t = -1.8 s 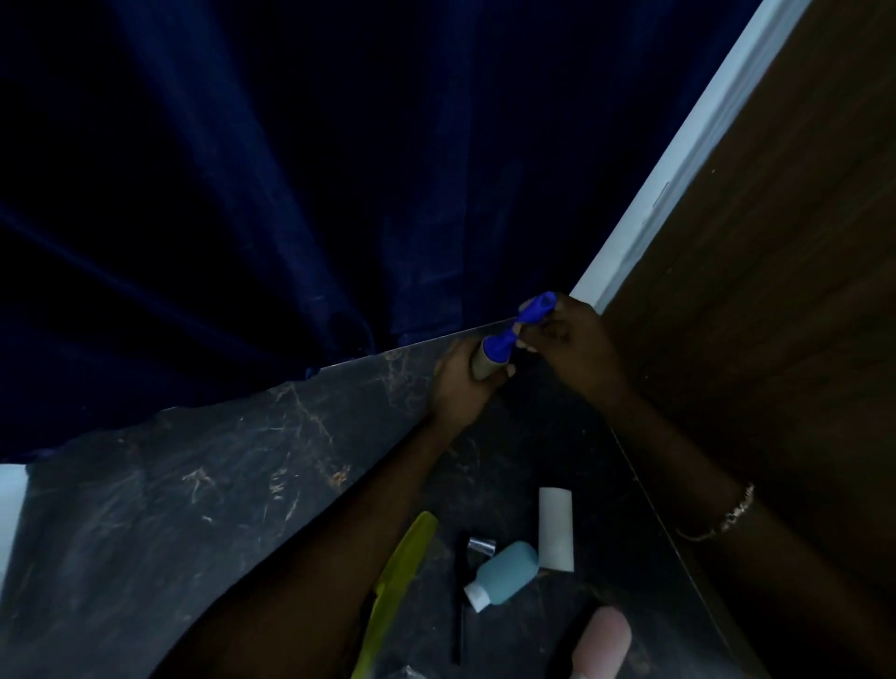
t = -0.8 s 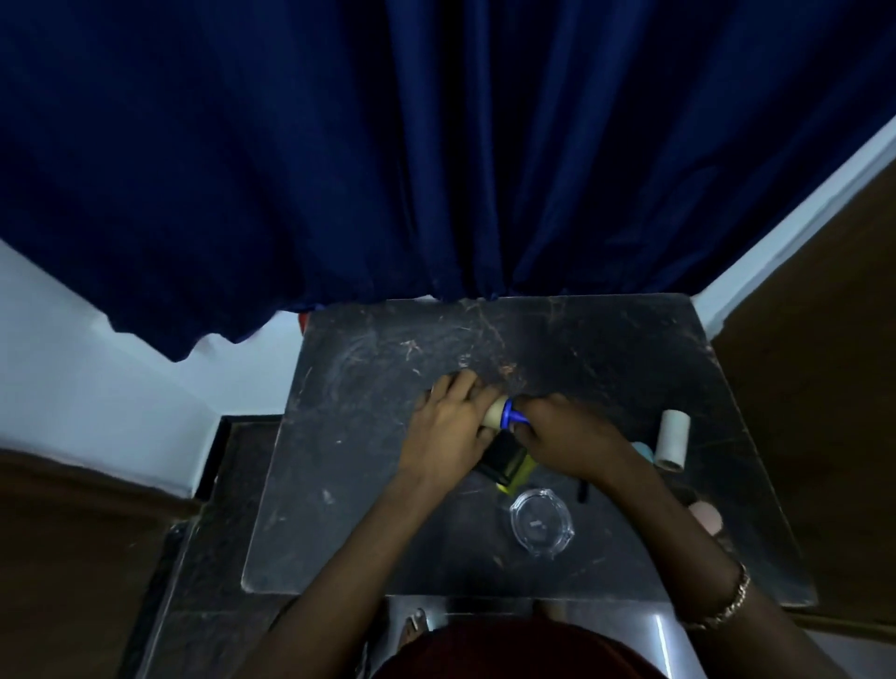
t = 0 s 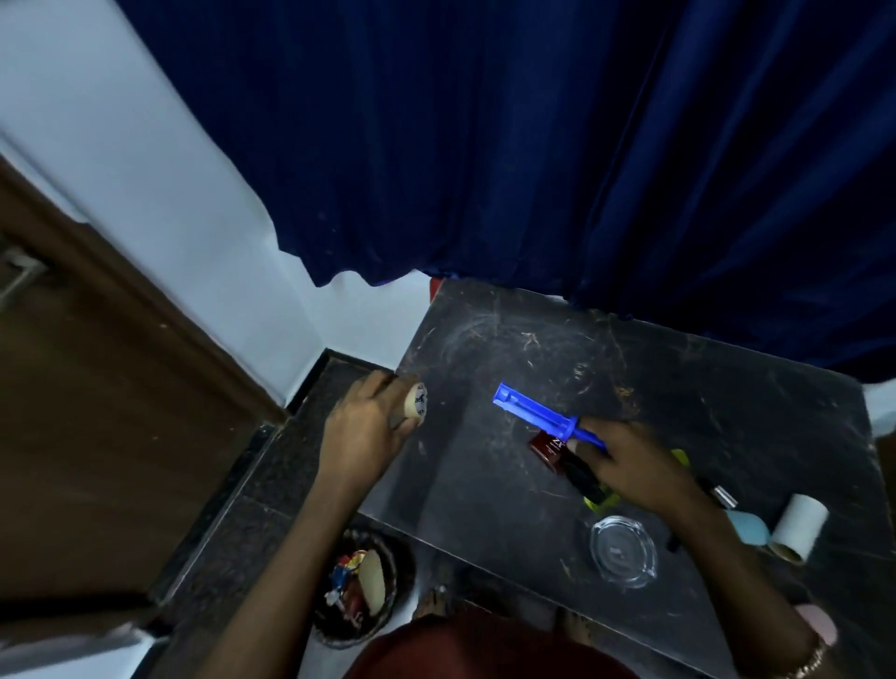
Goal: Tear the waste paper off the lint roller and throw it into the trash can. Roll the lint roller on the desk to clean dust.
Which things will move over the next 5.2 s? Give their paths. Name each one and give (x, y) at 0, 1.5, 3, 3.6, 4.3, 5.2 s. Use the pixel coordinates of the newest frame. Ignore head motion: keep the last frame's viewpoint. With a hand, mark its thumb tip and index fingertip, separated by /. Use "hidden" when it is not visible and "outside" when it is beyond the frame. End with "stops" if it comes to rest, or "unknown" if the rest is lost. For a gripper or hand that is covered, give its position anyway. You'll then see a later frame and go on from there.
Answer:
blue lint roller handle: (556, 424) (293, 524) (289, 550) (413, 487) (750, 485) outside
used brown lint roll: (414, 402) (240, 589) (248, 595) hidden hidden hidden
white lint roll: (798, 528) (798, 528) (798, 528) (798, 528) (798, 528) (815, 520)
left hand: (418, 422)/(414, 378) (252, 591)/(238, 586) (264, 610)/(221, 592) (378, 535)/(338, 486) (683, 496)/(671, 428) (841, 539)/(805, 511)
right hand: (575, 443)/(566, 430) (300, 543)/(301, 548) (294, 574)/(287, 566) (412, 517)/(406, 513) (731, 506)/(727, 502) outside

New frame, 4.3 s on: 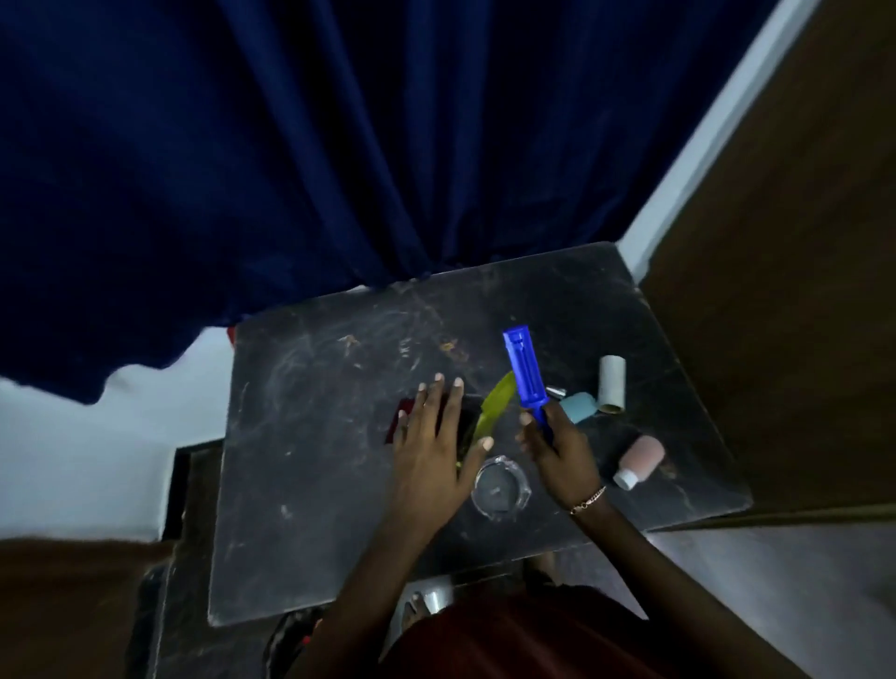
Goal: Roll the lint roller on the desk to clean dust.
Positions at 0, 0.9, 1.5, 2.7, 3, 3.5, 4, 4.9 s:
blue lint roller handle: (532, 389) (716, 366) (711, 356) (575, 398) (566, 411) (559, 405) (566, 347) (541, 309)
white lint roll: (612, 384) (623, 364) (634, 336) (526, 372) (540, 392) (532, 382) (544, 321) (526, 285)
left hand: (484, 434)/(451, 380) (629, 377)/(603, 368) (634, 361)/(624, 330) (504, 390)/(523, 349) (516, 409)/(537, 373) (512, 400)/(532, 365) (523, 358)/(513, 311) (495, 346)/(475, 306)
right hand: (526, 416)/(524, 413) (711, 391)/(708, 386) (707, 380)/(704, 370) (595, 414)/(583, 401) (579, 422)/(576, 415) (563, 412)/(559, 406) (577, 359)/(576, 368) (547, 317)/(552, 312)

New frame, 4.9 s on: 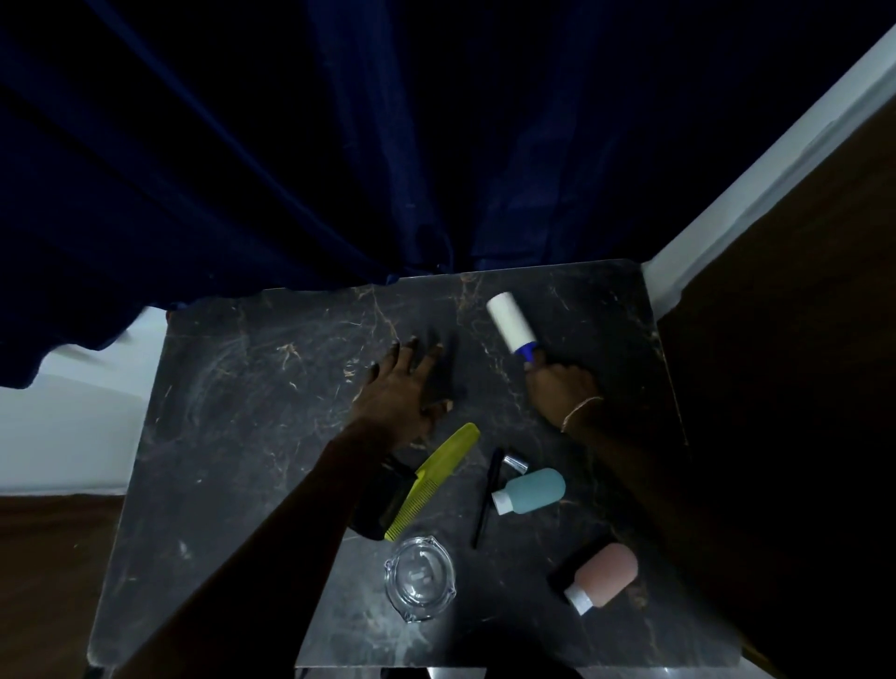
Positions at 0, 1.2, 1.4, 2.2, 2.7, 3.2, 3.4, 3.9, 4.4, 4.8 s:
blue lint roller handle: (526, 351) (502, 363) (477, 387) (595, 327) (465, 404) (597, 335) (628, 339) (472, 393) (588, 341) (579, 343)
white lint roll: (510, 321) (475, 337) (448, 370) (591, 293) (432, 389) (595, 301) (632, 306) (441, 376) (588, 307) (574, 309)
left hand: (451, 401)/(436, 342) (447, 398)/(425, 339) (443, 408)/(420, 344) (420, 410)/(398, 343) (418, 413)/(391, 350) (418, 405)/(390, 340) (425, 398)/(394, 337) (437, 400)/(413, 338) (443, 401)/(421, 340) (451, 382)/(433, 321)
right hand: (531, 365)/(541, 356) (511, 383)/(523, 371) (502, 405)/(514, 396) (592, 345)/(606, 352) (498, 427)/(497, 401) (592, 351)/(606, 362) (620, 359)/(630, 377) (492, 401)/(489, 380) (583, 354)/(596, 363) (575, 359)/(591, 362)

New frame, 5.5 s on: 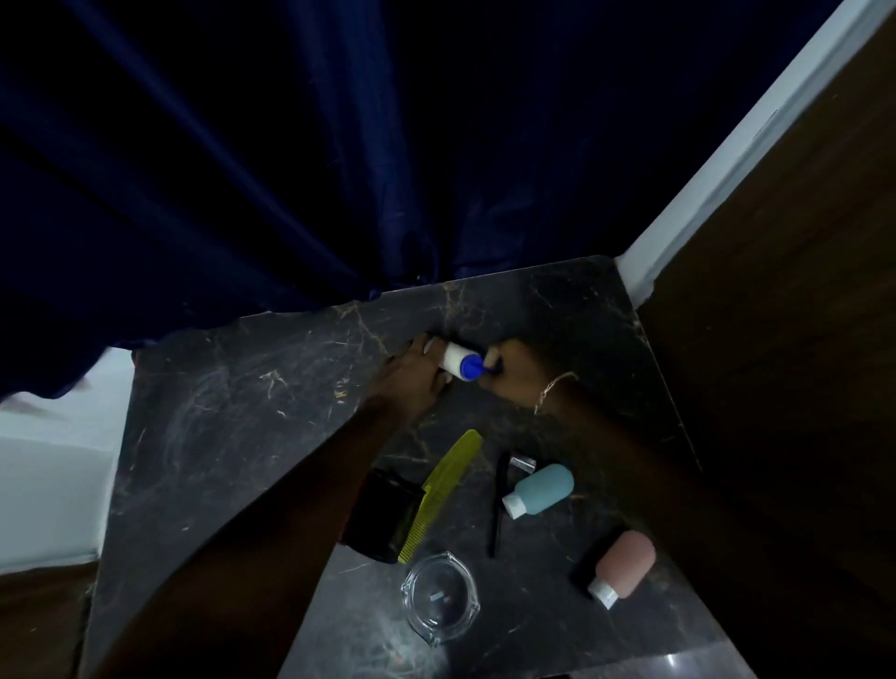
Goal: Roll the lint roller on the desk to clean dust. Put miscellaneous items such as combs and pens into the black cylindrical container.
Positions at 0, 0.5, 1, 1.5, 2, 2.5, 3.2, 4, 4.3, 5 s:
blue lint roller handle: (476, 368) (528, 259) stops
white lint roll: (456, 361) (513, 290) stops
black cylindrical container: (382, 517) (382, 517) (382, 517) (382, 517) (382, 517) (382, 521) (381, 527) (388, 512) (384, 489) (402, 428)
left hand: (445, 378)/(440, 344) (519, 301)/(512, 295) (524, 292)/(512, 286) (522, 296)/(510, 293) (486, 339)/(464, 300) (426, 464)/(386, 405) (394, 552)/(329, 519) (400, 552)/(358, 496) (394, 533)/(352, 471) (398, 459)/(379, 412)
right hand: (483, 377)/(491, 377) (522, 251)/(535, 247) (522, 245)/(527, 242) (510, 250)/(519, 243) (521, 308)/(542, 264) (471, 447)/(488, 372) (407, 521)/(411, 477) (419, 499)/(415, 500) (406, 482)/(402, 476) (431, 469)/(417, 449)

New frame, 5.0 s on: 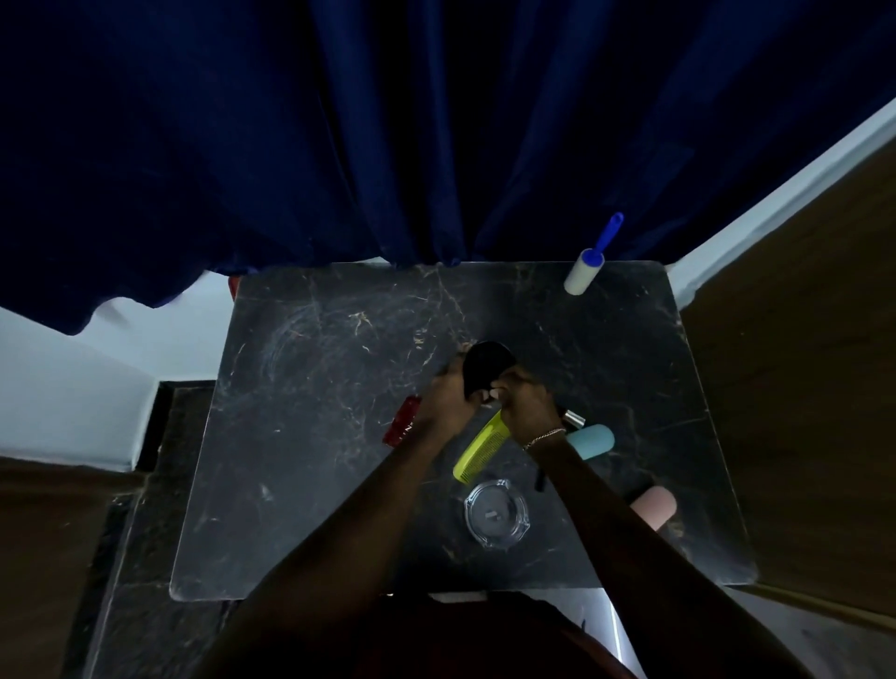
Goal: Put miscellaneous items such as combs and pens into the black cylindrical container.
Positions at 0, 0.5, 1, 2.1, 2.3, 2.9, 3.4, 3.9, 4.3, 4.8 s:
black cylindrical container: (487, 368) (487, 372) (487, 372) (487, 372) (487, 372) (487, 368) (472, 359) (386, 341) (309, 324) (257, 298)
dark pen: (540, 479) (540, 479) (547, 432) (522, 345) (509, 323) (497, 345) (264, 283) stops
left hand: (482, 392)/(467, 354) (509, 434)/(495, 431) (555, 456)/(538, 447) (513, 394)/(475, 370) (509, 405)/(447, 353) (493, 404)/(472, 352) (486, 388)/(460, 343) (402, 369)/(374, 317) (310, 358)/(290, 315) (254, 329)/(238, 290)
right hand: (511, 403)/(497, 387) (566, 405)/(558, 396) (573, 420)/(571, 415) (535, 329)/(537, 319) (514, 319)/(520, 305) (493, 349)/(510, 361) (507, 367)/(498, 334) (394, 377)/(393, 320) (317, 362)/(317, 308) (249, 326)/(262, 277)

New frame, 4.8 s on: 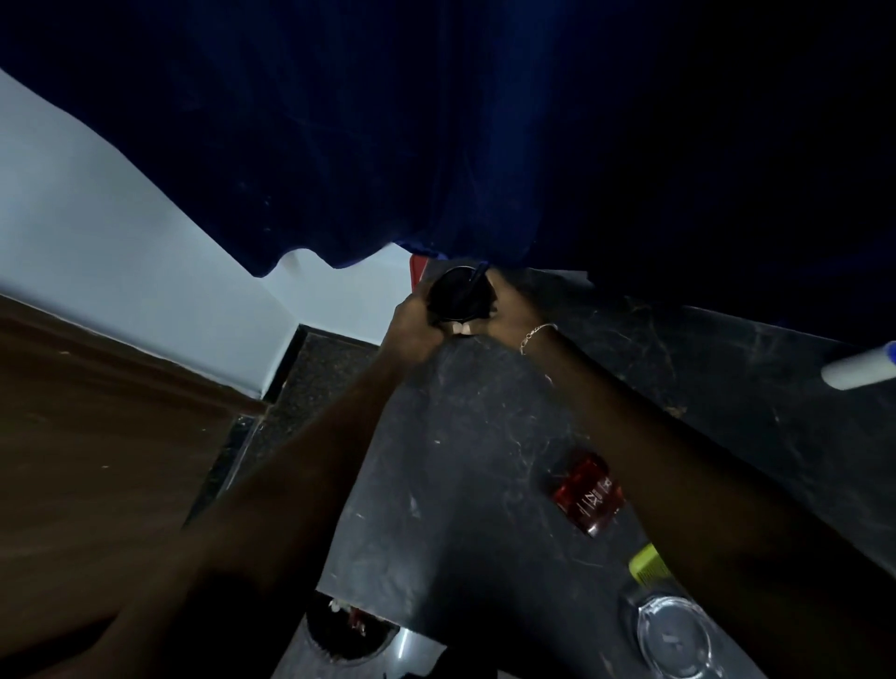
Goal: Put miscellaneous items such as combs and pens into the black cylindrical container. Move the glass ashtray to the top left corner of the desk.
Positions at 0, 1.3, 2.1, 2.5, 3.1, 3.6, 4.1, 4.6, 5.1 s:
glass ashtray: (675, 637) (675, 637) (675, 637) (675, 637) (677, 639) (682, 631) (611, 560) (498, 496) (429, 386)
left hand: (450, 330)/(443, 282) (453, 356)/(422, 320) (586, 523)/(571, 458) (681, 564)/(674, 497) (656, 624)/(637, 603) (654, 622)/(654, 624) (590, 573)/(580, 556) (477, 511)/(478, 495) (405, 406)/(409, 392)
right hand: (453, 331)/(472, 276) (476, 348)/(509, 287) (591, 511)/(641, 448) (686, 555)/(744, 505) (718, 649)/(725, 637) (718, 645)/(728, 657) (645, 575)/(646, 554) (523, 498)/(526, 482) (455, 387)/(450, 375)

